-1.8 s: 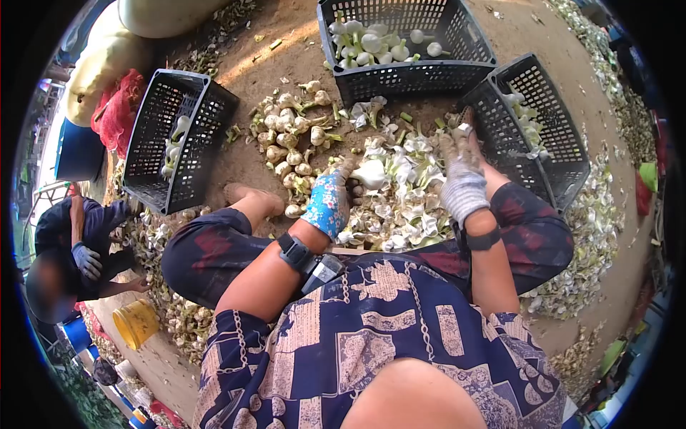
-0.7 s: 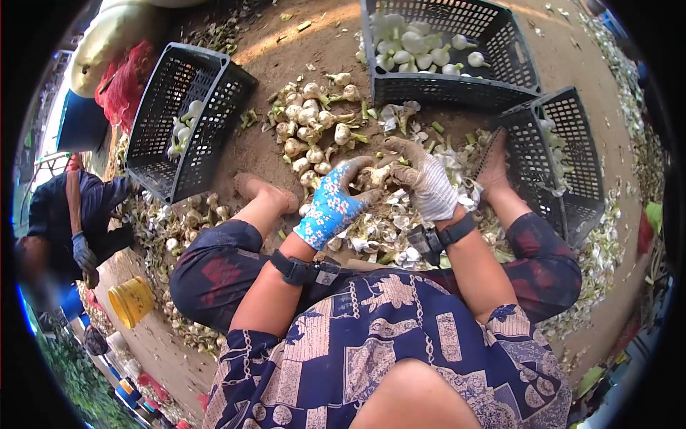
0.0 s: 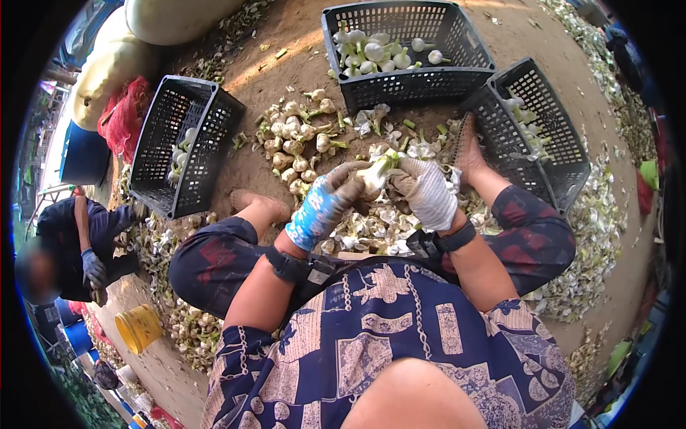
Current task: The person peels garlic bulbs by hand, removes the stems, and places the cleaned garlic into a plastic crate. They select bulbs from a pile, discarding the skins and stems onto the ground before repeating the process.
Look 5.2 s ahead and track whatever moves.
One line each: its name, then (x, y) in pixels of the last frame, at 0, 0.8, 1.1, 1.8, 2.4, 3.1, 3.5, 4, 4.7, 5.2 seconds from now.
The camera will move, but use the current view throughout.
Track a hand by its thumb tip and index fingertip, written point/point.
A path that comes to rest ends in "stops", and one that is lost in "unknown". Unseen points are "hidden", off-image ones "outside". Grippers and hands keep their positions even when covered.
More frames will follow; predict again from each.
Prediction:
garlic bulb with stem: (372, 178) (357, 186) (353, 181) (329, 154) (517, 105) hidden hidden hidden hidden hidden
garlic bulb with stem: hidden hidden hidden hidden hidden (335, 159) (366, 178) (339, 188) (347, 194) (302, 161)
left hand: (365, 179)/(373, 168) (341, 158)/(378, 178) (375, 184)/(365, 170) (300, 143)/(318, 146) (361, 193)/(360, 203) (340, 175)/(316, 143) (383, 203)/(368, 153) (352, 207)/(348, 171) (365, 187)/(362, 187) (271, 145)/(295, 142)
right hand: (389, 174)/(383, 173) (385, 189)/(379, 189) (381, 185)/(375, 180) (430, 213)/(427, 194) (463, 112)/(463, 89) (357, 152)/(345, 129) (381, 165)/(379, 169) (368, 188)/(360, 182) (376, 217)/(376, 207) (427, 273)/(419, 260)

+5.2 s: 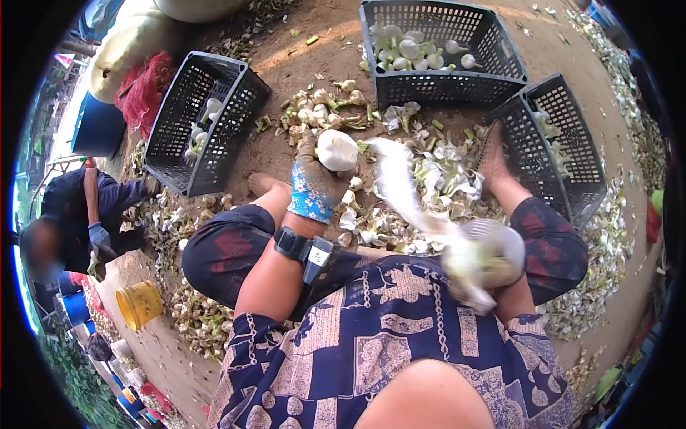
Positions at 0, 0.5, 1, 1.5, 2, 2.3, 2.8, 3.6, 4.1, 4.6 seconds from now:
garlic bulb with stem: (337, 150) (381, 183) hidden hidden hidden hidden hidden hidden hidden hidden
garlic bulb with stem: hidden hidden (330, 115) (330, 116) (331, 120) (365, 145) (406, 168) (369, 164) (361, 176) (320, 144)
left hand: (305, 131)/(331, 130) (350, 157)/(367, 167) (291, 140)/(305, 138) (297, 136)/(305, 136) (296, 130)/(300, 126) (374, 154)/(363, 130) (403, 192)/(410, 149) (340, 149)/(365, 153) (370, 167)/(368, 164) (303, 144)/(310, 139)
right hand: (458, 276)/(450, 263) (388, 192)/(375, 162) (329, 137)/(339, 118) (341, 132)/(342, 115) (342, 123)/(341, 123) (394, 140)/(386, 123) (421, 159)/(415, 160) (391, 174)/(384, 174) (393, 179)/(402, 176) (455, 215)/(452, 203)

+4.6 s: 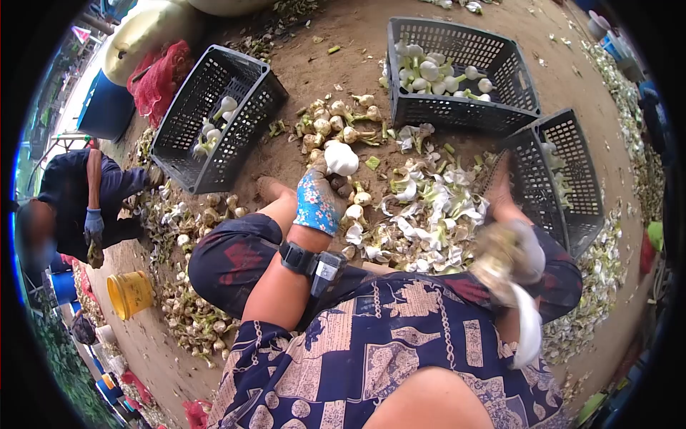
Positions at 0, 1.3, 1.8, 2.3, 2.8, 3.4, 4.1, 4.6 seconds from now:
garlic bulb with stem: hidden (370, 140) (394, 176) (417, 205) (375, 197) (344, 161) (542, 161) hidden
left hand: (324, 157)/(332, 152) (320, 157)/(327, 157) (405, 192)/(388, 147) (430, 225)/(422, 182) (390, 193)/(386, 189) (316, 147)/(339, 147) (411, 214)/(414, 210) (353, 156)/(358, 155)
right hand: (468, 242)/(466, 230) (369, 140)/(368, 130) (406, 162)/(403, 160) (439, 202)/(431, 196) (399, 210)/(394, 212) (457, 242)/(458, 224) (483, 160)/(487, 134) (370, 152)/(368, 152)

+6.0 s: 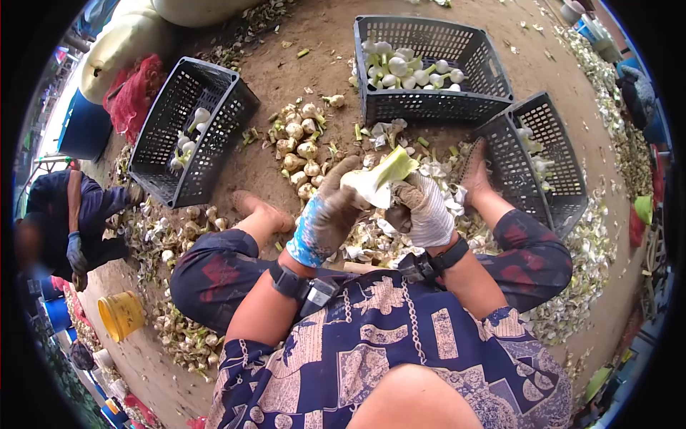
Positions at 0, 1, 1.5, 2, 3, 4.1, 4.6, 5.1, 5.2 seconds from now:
garlic bulb with stem: (361, 187) (337, 157) (344, 170) (553, 155) hidden hidden hidden hidden hidden
garlic bulb with stem: hidden hidden hidden hidden hidden (378, 207) (396, 195) (372, 197) (364, 192)
left hand: (358, 188)/(363, 163) (307, 143)/(332, 141) (319, 150)/(332, 155) (281, 126)/(294, 120) (325, 162)/(324, 159) (378, 222)/(380, 189) (401, 206)/(398, 176) (388, 198)/(381, 181) (381, 190)/(377, 187)
right hand: (393, 183)/(379, 183) (437, 192)/(440, 165) (418, 233)/(411, 221) (555, 165)/(565, 142) (384, 211)/(376, 202) (395, 189)/(392, 196) (427, 195)/(415, 189) (425, 202)/(408, 203) (415, 191)/(410, 189)

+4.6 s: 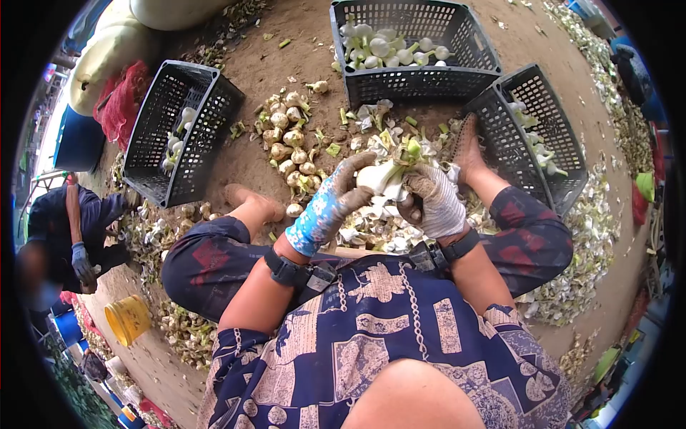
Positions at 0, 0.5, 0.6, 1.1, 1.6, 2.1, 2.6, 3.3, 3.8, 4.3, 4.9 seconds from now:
garlic bulb with stem: (374, 179) (348, 183) (341, 179) (322, 148) (513, 116) hidden hidden hidden hidden hidden hidden
garlic bulb with stem: hidden hidden hidden hidden (311, 174) (320, 181) (338, 161) (332, 197) (347, 173) (313, 180) (340, 194)
left hand: (376, 190)/(376, 159) (366, 183)/(359, 166) (358, 175)/(354, 173) (288, 145)/(303, 135) (241, 145)/(251, 140) (263, 145)/(274, 142) (357, 171)/(344, 142) (356, 217)/(347, 164) (351, 181)/(355, 147) (295, 148)/(337, 153) (356, 189)/(349, 166)
right hand: (407, 177)/(395, 171) (403, 184)/(386, 187) (394, 173)/(390, 172) (454, 220)/(442, 205) (512, 132)/(523, 97) (331, 187)/(330, 184) (379, 165)/(378, 140) (361, 183)/(359, 182) (398, 170)/(374, 177) (418, 191)/(412, 177) (356, 197)/(359, 189)

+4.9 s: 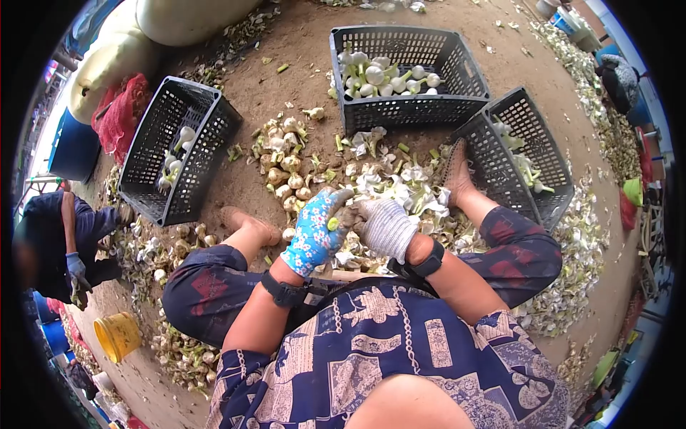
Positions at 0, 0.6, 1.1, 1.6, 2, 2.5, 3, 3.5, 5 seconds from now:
garlic bulb with stem: (345, 218) (361, 212) hidden hidden hidden hidden hidden hidden hidden
garlic bulb with stem: hidden hidden hidden (329, 204) (362, 193) (297, 170) (349, 212) (356, 207) (333, 213)
left hand: (358, 213)/(351, 192) (345, 188)/(376, 192) (245, 166)/(269, 159) (324, 187)/(306, 153) (364, 211)/(352, 180) (273, 165)/(298, 164) (329, 193)/(354, 188) (337, 199)/(353, 180) (326, 206)/(337, 195)
right hand: (357, 221)/(358, 213) (370, 226)/(362, 196) (363, 197)/(350, 182) (339, 199)/(339, 192) (374, 197)/(374, 164) (386, 238)/(381, 216) (361, 204)/(358, 193) (370, 204)/(364, 200) (406, 203)/(406, 173)

